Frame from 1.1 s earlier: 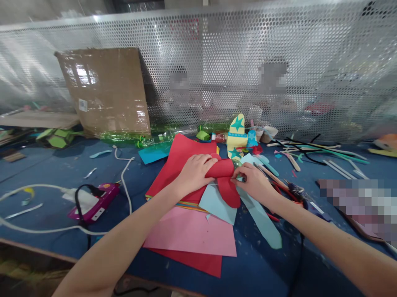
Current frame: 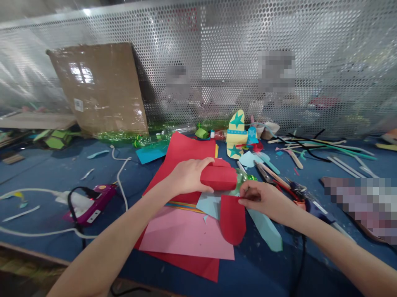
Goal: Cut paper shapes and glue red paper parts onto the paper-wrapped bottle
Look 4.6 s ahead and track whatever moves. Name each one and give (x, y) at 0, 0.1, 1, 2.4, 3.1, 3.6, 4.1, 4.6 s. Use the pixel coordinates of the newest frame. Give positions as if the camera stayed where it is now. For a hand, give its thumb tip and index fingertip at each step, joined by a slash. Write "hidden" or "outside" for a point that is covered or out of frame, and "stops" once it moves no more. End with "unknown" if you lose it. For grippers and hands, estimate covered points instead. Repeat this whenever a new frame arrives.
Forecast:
red paper-wrapped green bottle: (218, 177) (220, 175) (225, 177) (228, 156) (228, 158) (232, 166) (233, 170) (232, 172)
left hand: (212, 189)/(212, 162) (212, 186)/(214, 160) (219, 189)/(220, 159) (209, 158)/(208, 155) (210, 156)/(209, 156) (219, 163)/(211, 163) (219, 163)/(215, 166) (219, 163)/(215, 165)
right hand: (240, 200)/(242, 200) (240, 203)/(241, 202) (242, 189)/(239, 176) (263, 158)/(256, 160) (254, 181)/(249, 174) (253, 177)/(254, 165) (248, 179)/(248, 179) (247, 175)/(245, 174)

